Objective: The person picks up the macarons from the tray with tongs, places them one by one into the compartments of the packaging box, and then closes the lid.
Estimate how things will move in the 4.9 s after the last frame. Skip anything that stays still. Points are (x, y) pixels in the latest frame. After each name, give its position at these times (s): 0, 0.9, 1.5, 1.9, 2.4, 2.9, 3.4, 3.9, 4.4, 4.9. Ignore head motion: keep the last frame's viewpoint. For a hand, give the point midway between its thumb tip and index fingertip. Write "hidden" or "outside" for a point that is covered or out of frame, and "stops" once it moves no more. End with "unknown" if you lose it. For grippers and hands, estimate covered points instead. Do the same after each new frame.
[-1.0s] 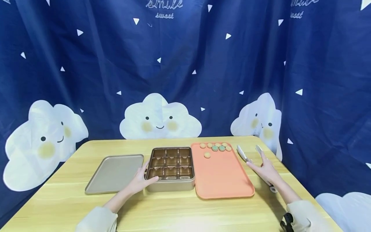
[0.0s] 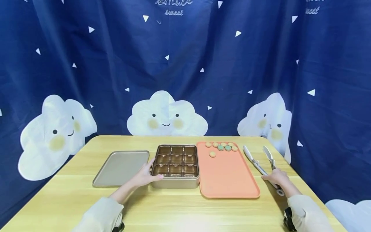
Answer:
metal tongs with white tips: (263, 162) (261, 155) (248, 144) (245, 141) (239, 149) (234, 158) (231, 160) (231, 160) (230, 160) (227, 151)

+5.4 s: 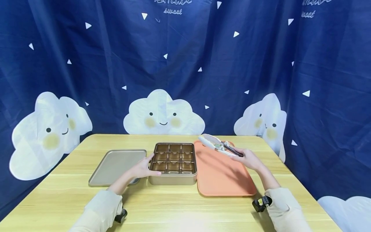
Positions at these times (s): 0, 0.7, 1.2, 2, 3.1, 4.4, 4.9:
metal tongs with white tips: (221, 147) (213, 149) (203, 151) (187, 161) (213, 145) hidden hidden
yellow macaron: hidden hidden (180, 144) (162, 160) hidden hidden hidden
right hand: (231, 153) (225, 155) (214, 155) (199, 167) (222, 151) unknown

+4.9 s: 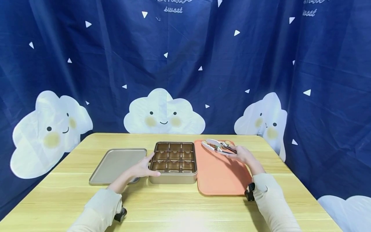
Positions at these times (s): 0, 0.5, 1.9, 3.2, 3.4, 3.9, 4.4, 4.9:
metal tongs with white tips: hidden (219, 148) (202, 156) (226, 145) (232, 147) stops
yellow macaron: (205, 143) (204, 143) (177, 155) hidden hidden hidden hidden hidden

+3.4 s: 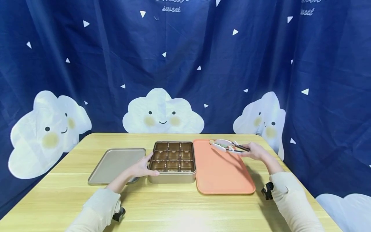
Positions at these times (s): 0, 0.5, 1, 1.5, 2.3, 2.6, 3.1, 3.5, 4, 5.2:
metal tongs with white tips: (231, 146) (231, 148) (231, 148) (231, 148) (230, 149) (229, 149) (221, 153) (215, 160) (215, 162) (238, 152)
green macaron: (216, 145) (216, 145) (216, 146) (215, 146) (214, 146) (212, 144) (197, 149) (190, 160) hidden hidden
right hand: (239, 152) (240, 152) (240, 153) (240, 153) (239, 154) (240, 154) (235, 156) (229, 162) (228, 163) (247, 162)

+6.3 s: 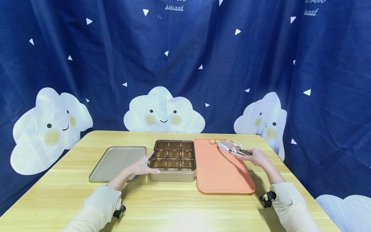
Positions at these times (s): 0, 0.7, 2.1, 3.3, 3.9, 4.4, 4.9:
metal tongs with white tips: (234, 150) (222, 146) (184, 153) (226, 150) (223, 149) (220, 147) (220, 147)
green macaron: (221, 144) hidden (161, 158) stops
right hand: (242, 157) (233, 151) (195, 158) (235, 157) (231, 155) (227, 156) (227, 155)

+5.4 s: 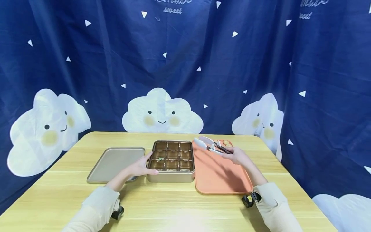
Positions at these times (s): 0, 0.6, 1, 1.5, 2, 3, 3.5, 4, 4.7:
metal tongs with white tips: (213, 146) (196, 153) (195, 156) (207, 149) (225, 150) (230, 151) (226, 149) stops
yellow macaron: (194, 145) (176, 148) (174, 153) (172, 159) stops
right hand: (222, 152) (207, 158) (205, 161) (215, 153) (234, 157) (238, 159) (234, 157) stops

